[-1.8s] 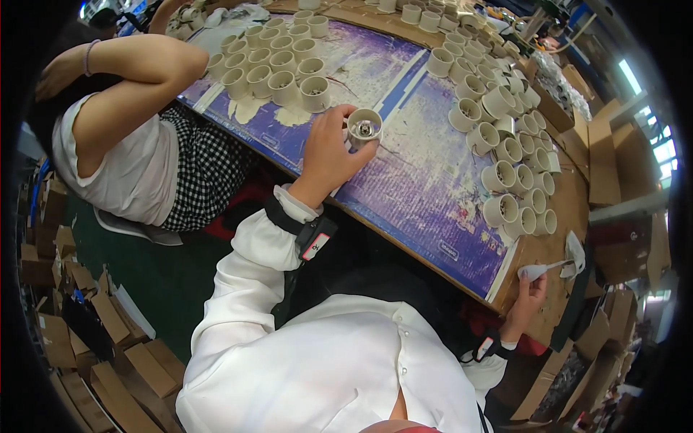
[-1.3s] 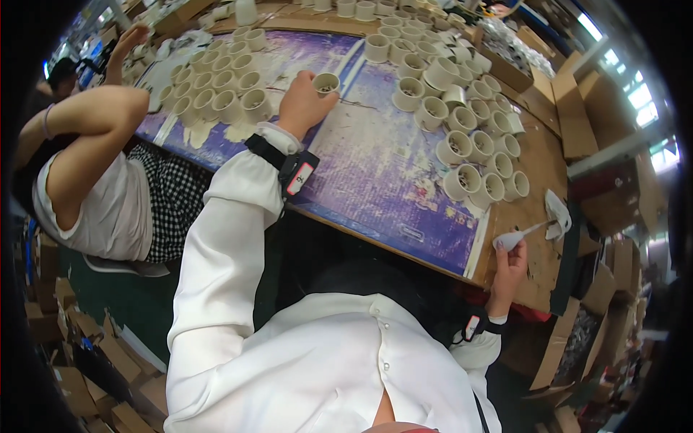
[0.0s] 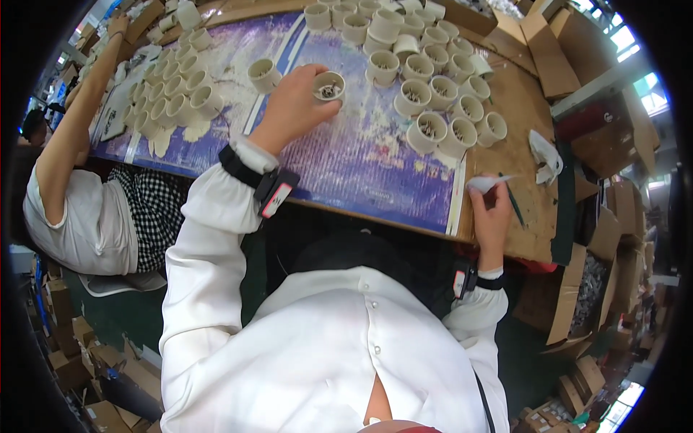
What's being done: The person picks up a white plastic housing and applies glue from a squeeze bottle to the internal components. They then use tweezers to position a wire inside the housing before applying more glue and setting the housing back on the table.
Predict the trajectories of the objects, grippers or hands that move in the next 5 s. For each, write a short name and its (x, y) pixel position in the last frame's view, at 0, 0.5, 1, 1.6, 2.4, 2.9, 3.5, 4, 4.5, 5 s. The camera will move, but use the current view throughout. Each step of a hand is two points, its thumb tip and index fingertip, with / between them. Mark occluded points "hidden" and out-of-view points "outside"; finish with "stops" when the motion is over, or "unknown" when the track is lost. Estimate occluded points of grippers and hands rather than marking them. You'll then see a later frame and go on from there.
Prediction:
white plastic housing with wires: (328, 89) (329, 145) (340, 159) (329, 135) (336, 138) (338, 155) (345, 167) (342, 163) (339, 156) (343, 164)
left hand: (333, 101)/(325, 71) (341, 170)/(327, 126) (344, 177)/(342, 139) (318, 132)/(337, 128) (316, 134)/(338, 131) (343, 180)/(346, 133) (348, 192)/(353, 144) (349, 191)/(351, 141) (346, 186)/(346, 137) (351, 191)/(350, 142)
right hand: (472, 190)/(481, 176) (433, 201)/(436, 183) (365, 162)/(361, 149) (396, 134)/(398, 119) (362, 163)/(362, 152) (395, 155)/(396, 144) (374, 175)/(374, 165) stops

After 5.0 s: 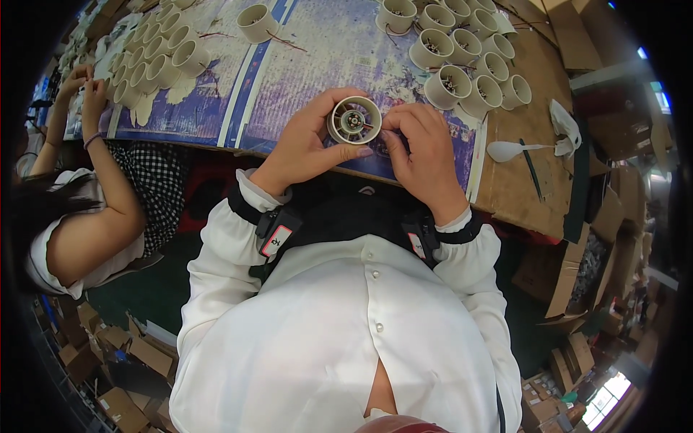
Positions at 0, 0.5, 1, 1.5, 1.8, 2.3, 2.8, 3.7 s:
white plastic housing with wires: (354, 121) (348, 113) (334, 102) (332, 107) (341, 112) (340, 111) (356, 113) (359, 112)
dark green tweezers: (531, 170) (531, 170) (531, 170) (531, 170) (531, 170) (529, 164) (554, 204) hidden
left hand: (363, 152)/(363, 96) (355, 140)/(355, 91) (334, 106)/(344, 76) (356, 126)/(335, 85) (361, 128)/(339, 83) (358, 127)/(339, 88) (367, 126)/(349, 90) (371, 127)/(354, 90)
right hand: (387, 134)/(389, 124) (380, 132)/(382, 126) (376, 128)/(375, 118) (376, 143)/(372, 136) (381, 152)/(378, 142) (524, 181)/(529, 170) (549, 204)/(552, 195) unknown

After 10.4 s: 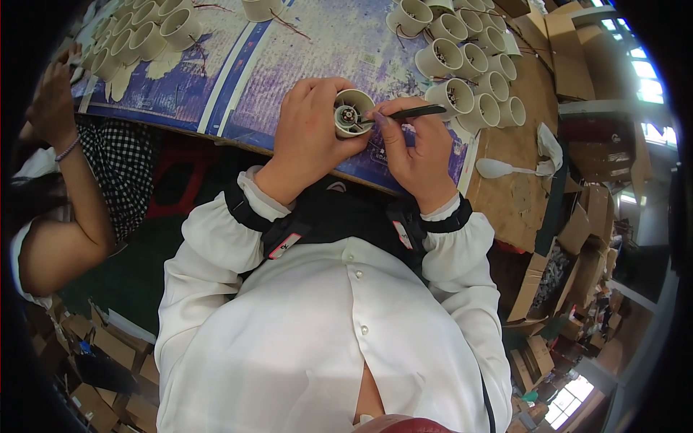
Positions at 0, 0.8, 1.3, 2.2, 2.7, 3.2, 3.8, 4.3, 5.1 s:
white plastic housing with wires: (353, 111) (353, 112) (354, 112) (355, 112) (316, 93) (323, 92) (318, 99) (320, 100) (336, 110)
glue squeeze bottle: (494, 168) (494, 168) (494, 168) (494, 168) (494, 168) (489, 166) (427, 171) (420, 166) (422, 162)
dark green tweezers: (405, 114) (406, 113) (410, 113) (464, 137) (456, 177) (451, 173) hidden hidden hidden
right hand: (382, 116)/(383, 109) (382, 113)/(383, 108) (385, 114)/(386, 108) (431, 128)/(437, 120) (477, 195)/(489, 188) (469, 167)/(479, 158) (424, 177)/(433, 160) (420, 173)/(428, 154) (425, 170)/(434, 156)

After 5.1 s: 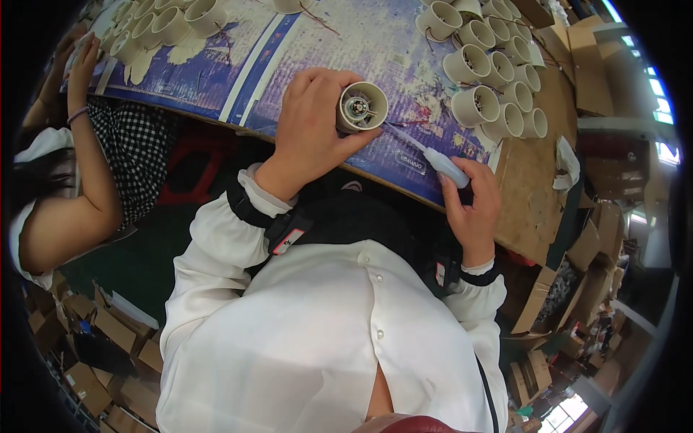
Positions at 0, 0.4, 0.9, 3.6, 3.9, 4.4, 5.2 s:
white plastic housing with wires: (362, 107) (363, 106) (364, 107) hidden (364, 107) (356, 103) (284, 11)
glue squeeze bottle: (445, 167) (452, 165) (458, 164) (461, 163) (471, 169) (489, 176) (484, 174)
right hand: (447, 175)/(456, 161) (455, 177)/(465, 161) (463, 176)/(472, 157) (471, 176)/(475, 156) (473, 181)/(483, 163) (489, 188)/(484, 158) (480, 186)/(479, 158)

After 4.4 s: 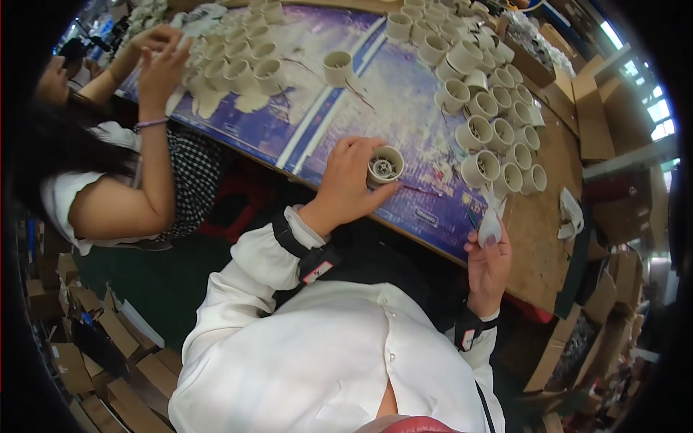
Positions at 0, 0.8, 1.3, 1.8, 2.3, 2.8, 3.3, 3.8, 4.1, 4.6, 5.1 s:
white plastic housing with wires: (383, 167) (332, 85) stops
white plastic housing with wires: (465, 56) (465, 56) (464, 53) (457, 93) (407, 189) (408, 185) (401, 180) (406, 188) (404, 185) (407, 186) (407, 174)
glue squeeze bottle: (491, 226) (487, 226) (518, 227) (508, 229) (520, 232) stops
left hand: (389, 185)/(380, 143) (342, 105)/(322, 65) (462, 70)/(454, 37) (441, 100)/(435, 88) (389, 181)/(397, 147) (409, 210)/(409, 152) (401, 202)/(408, 160) (404, 207)/(425, 170) (400, 209)/(421, 169) (404, 215)/(423, 168) (413, 153)/(419, 176)
right hand: (490, 236)/(487, 212) (484, 236)/(484, 213) (510, 228)/(519, 220) (500, 231)/(517, 222) (451, 228)/(466, 205) (426, 220)/(436, 193) (445, 208)/(450, 192) (433, 201)/(435, 192) (436, 207)/(437, 200) (431, 207)/(434, 199) (431, 196)/(431, 189)

